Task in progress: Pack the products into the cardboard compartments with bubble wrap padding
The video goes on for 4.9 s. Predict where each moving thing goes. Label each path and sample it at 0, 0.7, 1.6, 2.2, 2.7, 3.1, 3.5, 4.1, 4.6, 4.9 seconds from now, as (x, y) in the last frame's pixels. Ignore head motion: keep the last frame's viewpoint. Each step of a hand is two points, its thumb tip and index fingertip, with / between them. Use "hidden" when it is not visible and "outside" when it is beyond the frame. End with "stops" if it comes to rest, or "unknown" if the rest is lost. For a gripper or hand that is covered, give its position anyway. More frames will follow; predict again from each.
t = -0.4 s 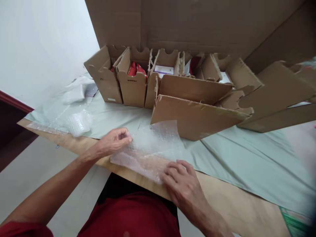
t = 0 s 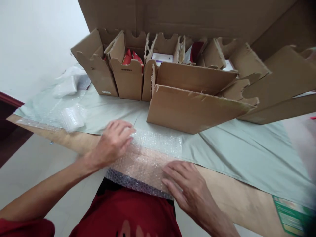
bubble wrap sheet: (147, 161) (144, 161) (145, 166) (158, 157) (154, 146) (154, 145) (153, 151) (137, 158) (133, 143) (132, 145)
left hand: (132, 138)/(138, 132) (111, 178)/(124, 168) (117, 150)/(113, 150) (120, 134)/(120, 121) (127, 132)/(130, 117) (130, 131)/(131, 116) (128, 122)/(134, 111) (118, 191)/(132, 162) (125, 159)/(123, 142) (125, 168)/(127, 156)
right hand: (163, 174)/(158, 169) (171, 189)/(162, 181) (174, 169)/(174, 168) (189, 166)/(195, 151) unknown

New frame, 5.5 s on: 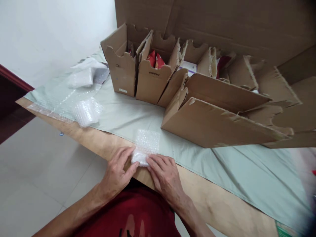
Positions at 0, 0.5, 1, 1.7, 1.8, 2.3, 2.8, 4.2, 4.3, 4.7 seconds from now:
bubble wrap sheet: (145, 150) (144, 166) (156, 172) hidden outside (198, 96) (181, 106) (167, 126) stops
cardboard box with red cracker bag: (220, 115) (220, 115) (220, 115) (220, 115) (220, 115) (220, 115) (220, 115) (192, 143) (190, 143) (177, 136)
left hand: (133, 159)/(135, 150) (140, 166)/(136, 149) (151, 168)/(152, 147) (192, 112)/(220, 90) (191, 112)/(211, 106) (183, 117)/(198, 118) (188, 115)/(204, 116) (164, 164)/(155, 133) (161, 163)/(152, 132) (139, 155)/(131, 134)
right hand: (151, 165)/(144, 160) (154, 172)/(150, 166) (164, 186)/(160, 160) outside outside (206, 97)/(202, 96) (186, 104)/(184, 108) (217, 181)/(217, 167) (213, 178)/(214, 163) (217, 183)/(219, 169)

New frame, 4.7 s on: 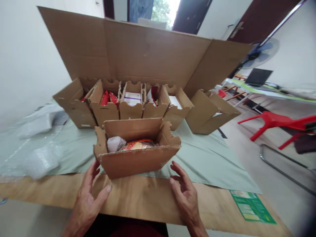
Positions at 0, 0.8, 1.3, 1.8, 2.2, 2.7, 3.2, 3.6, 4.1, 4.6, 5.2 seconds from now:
cardboard box with red cracker bag: (137, 150) (172, 166) (173, 169) (229, 138) (207, 136) (207, 133) (193, 117) (190, 113) stops
cardboard box with white carton: (177, 105) (177, 105) (177, 105) (177, 105) (177, 105) (177, 105) (177, 105) (177, 105) (203, 158) (192, 159) (135, 126)
left hand: (105, 182)/(95, 163) outside/(148, 218) (156, 196)/(153, 169) (188, 164)/(195, 144) (185, 158)/(188, 141) (173, 168)/(177, 158) (172, 169)/(176, 160) (172, 169)/(176, 159) (160, 158)/(161, 147) (158, 165)/(155, 150) (114, 142)/(107, 132)
right hand: (172, 177)/(172, 165) (193, 164)/(192, 151) unknown

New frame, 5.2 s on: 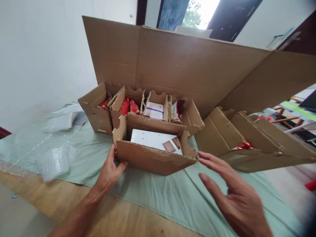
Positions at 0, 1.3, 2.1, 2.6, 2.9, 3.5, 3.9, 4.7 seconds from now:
cardboard box with white carton: (154, 146) (151, 143) (147, 147) stops
long bubble wrap sheet: (54, 163) (54, 163) (54, 163) (61, 162) (105, 205) (144, 233) (142, 206) (131, 215)
left hand: (127, 160)/(121, 144) (124, 161)/(117, 144) (90, 163)/(89, 149) (37, 174)/(31, 154) (54, 224)/(84, 182) (115, 232)/(116, 192) (90, 193)/(90, 168) (93, 199)/(94, 186)
right hand: (198, 172)/(195, 159) (208, 144)/(202, 141) unknown

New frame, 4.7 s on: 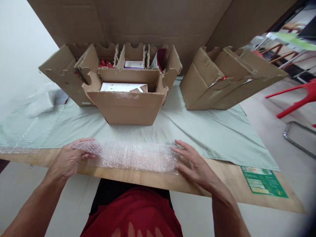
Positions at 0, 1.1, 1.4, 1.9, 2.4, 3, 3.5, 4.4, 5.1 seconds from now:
long bubble wrap sheet: (131, 156) (135, 154) (138, 158) (133, 164) (138, 158) (123, 171) (103, 159) (93, 140) (98, 148)
left hand: (94, 149)/(93, 143) (122, 161)/(126, 146) (118, 167)/(123, 148) (92, 184)/(110, 168) (97, 149)/(95, 143) (76, 140)/(75, 141) (95, 169)/(99, 156) (89, 160)/(90, 152) (89, 160)/(90, 153)
right hand: (177, 161)/(170, 150) (154, 161)/(149, 150) (183, 178)/(178, 162) (184, 188)/(175, 186) (177, 157)/(178, 151) (159, 179)/(156, 162) (121, 176)/(117, 176) (112, 157)/(103, 155) (107, 163)/(102, 160)

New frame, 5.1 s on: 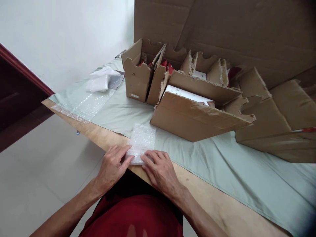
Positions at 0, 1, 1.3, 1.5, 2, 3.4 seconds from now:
cardboard box with white carton: (197, 109) (197, 109) (197, 109) (197, 109) (197, 109) (171, 146)
long bubble wrap sheet: (141, 146) (149, 168) (168, 182) (227, 164) (245, 111) (228, 164)
left hand: (131, 154)/(132, 147) (149, 167)/(148, 155) (162, 187)/(172, 181) (172, 151)/(187, 131) (178, 105)/(188, 99) (143, 151)/(139, 140)
right hand: (145, 165)/(141, 159) (158, 183)/(159, 163) (172, 193)/(168, 180) (248, 167)/(241, 153) (259, 108)/(259, 108) (223, 177)/(233, 157)

